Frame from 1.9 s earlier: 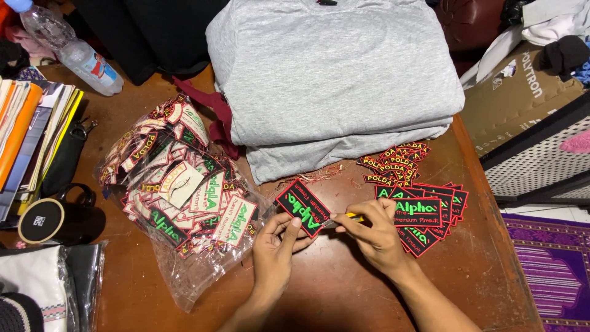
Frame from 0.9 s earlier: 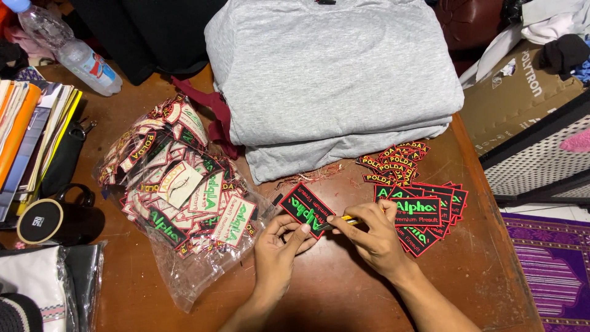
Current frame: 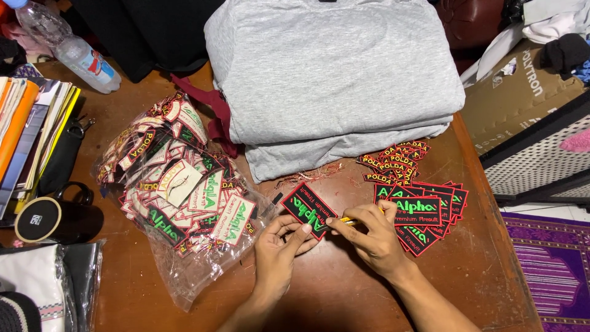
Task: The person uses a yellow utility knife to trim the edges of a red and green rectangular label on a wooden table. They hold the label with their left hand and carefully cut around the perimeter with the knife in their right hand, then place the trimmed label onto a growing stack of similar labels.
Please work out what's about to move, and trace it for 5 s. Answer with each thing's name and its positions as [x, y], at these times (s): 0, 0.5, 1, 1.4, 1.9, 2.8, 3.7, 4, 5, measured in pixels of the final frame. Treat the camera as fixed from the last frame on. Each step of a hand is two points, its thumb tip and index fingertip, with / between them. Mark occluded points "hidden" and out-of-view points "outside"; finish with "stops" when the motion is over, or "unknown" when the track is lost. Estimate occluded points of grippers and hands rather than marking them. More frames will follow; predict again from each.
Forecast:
yellow utility knife: [348, 220] [348, 219] [348, 220] [344, 227] [351, 218] [348, 220] [347, 224] [340, 235] [352, 218]
left hand: [308, 228]/[302, 222] [307, 227]/[301, 221] [307, 228]/[303, 222] [307, 228]/[300, 222] [301, 224]/[295, 220] [307, 227]/[302, 221] [309, 227]/[305, 221] [303, 225]/[299, 220] [301, 221]/[296, 208]
right hand: [343, 229]/[329, 222] [344, 227]/[330, 220] [346, 227]/[329, 222] [338, 237]/[323, 231] [344, 228]/[335, 219] [343, 225]/[330, 222] [343, 231]/[328, 226] [336, 245]/[320, 240] [349, 226]/[335, 219]

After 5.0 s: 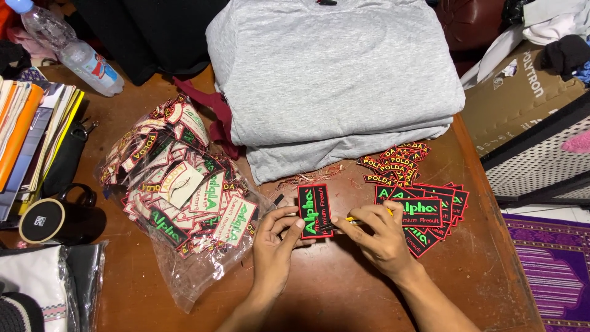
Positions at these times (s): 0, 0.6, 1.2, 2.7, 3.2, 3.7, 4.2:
left hand: [302, 222]/[297, 209] [303, 224]/[300, 209] [304, 225]/[297, 214] [303, 224]/[302, 214] [303, 225]/[302, 213] [306, 227]/[305, 218] [307, 228]/[304, 220]

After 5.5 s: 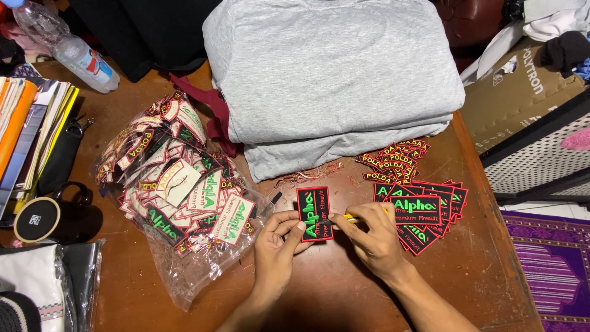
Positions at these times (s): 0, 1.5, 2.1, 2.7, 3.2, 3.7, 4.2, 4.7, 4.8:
black Alpha label with red border: [314, 214] [326, 208] [324, 207] [326, 209] [328, 214] [328, 211] [325, 208] [322, 204] [320, 204]
yellow utility knife: [350, 217] [350, 217] [348, 218] [348, 218] [346, 221] [348, 219] [348, 220] [342, 233] [347, 226]
left hand: [304, 225]/[301, 216] [309, 230]/[303, 212] [304, 224]/[302, 227] [309, 228]/[306, 229] [305, 225]/[302, 227] [308, 227]/[306, 227] [309, 228]/[306, 229] [303, 224]/[300, 225] [302, 224]/[299, 224]
right hand: [343, 226]/[332, 217] [342, 225]/[333, 217] [342, 226]/[331, 216] [341, 227]/[329, 217] [336, 231]/[328, 220] [336, 230]/[331, 217] [338, 230]/[332, 218] [338, 243]/[325, 236] [341, 235]/[330, 226]

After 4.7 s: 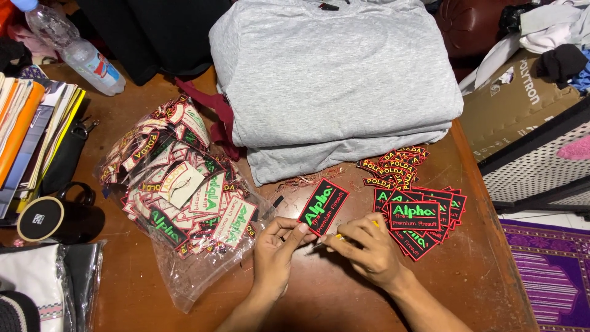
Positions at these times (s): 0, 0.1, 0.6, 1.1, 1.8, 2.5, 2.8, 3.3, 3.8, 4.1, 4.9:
black Alpha label with red border: [324, 207] [321, 207] [325, 209] [324, 209] [318, 205] [327, 212] [328, 216] [332, 230] [331, 229] [327, 219] [326, 215]
yellow utility knife: [343, 236] [348, 229] [350, 223] [346, 226] [350, 221] [346, 224] [346, 224] [344, 227] [345, 226] stops
right hand: [339, 246]/[326, 239] [342, 238]/[332, 229] [337, 233]/[332, 223] [334, 238]/[328, 229] [338, 232]/[333, 220] [336, 234]/[329, 225] [335, 236]/[328, 225] [336, 238]/[327, 230] [335, 238]/[328, 230] [339, 232]/[332, 223] [335, 236]/[328, 225]

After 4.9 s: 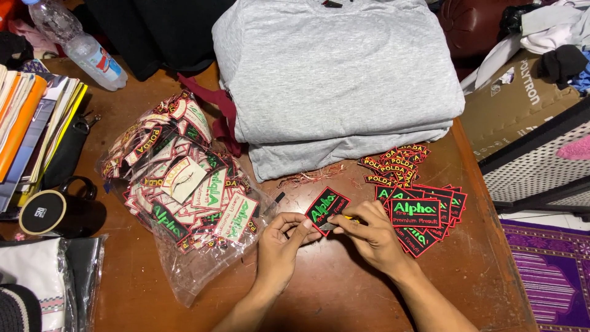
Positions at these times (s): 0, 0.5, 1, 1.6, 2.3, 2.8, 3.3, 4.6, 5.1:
left hand: [308, 223]/[306, 221] [308, 223]/[306, 220] [311, 224]/[309, 221] [311, 224]/[309, 221] [312, 225]/[310, 222] [321, 236]/[308, 212] [315, 237]/[306, 218] [313, 230]/[301, 217] [313, 224]/[315, 226]

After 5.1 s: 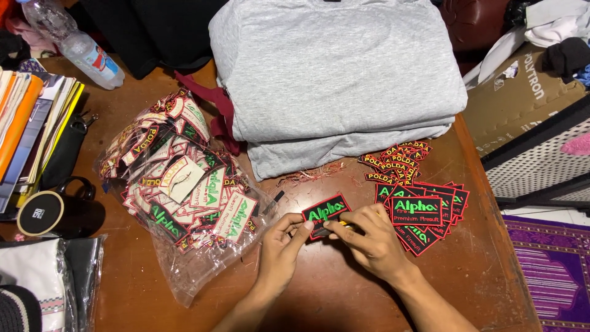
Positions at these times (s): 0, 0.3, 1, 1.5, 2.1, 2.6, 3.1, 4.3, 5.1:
black Alpha label with red border: [327, 217] [316, 204] [315, 207] [319, 207] [318, 210] stops
left hand: [312, 224]/[314, 226] [313, 226]/[311, 221] [322, 233]/[319, 221] [316, 227]/[319, 219] stops
right hand: [339, 233]/[329, 224] [344, 225]/[337, 214] [339, 228]/[334, 216] [345, 223]/[337, 212] [344, 224]/[336, 213] [343, 222]/[337, 213] [341, 222]/[334, 215] stops

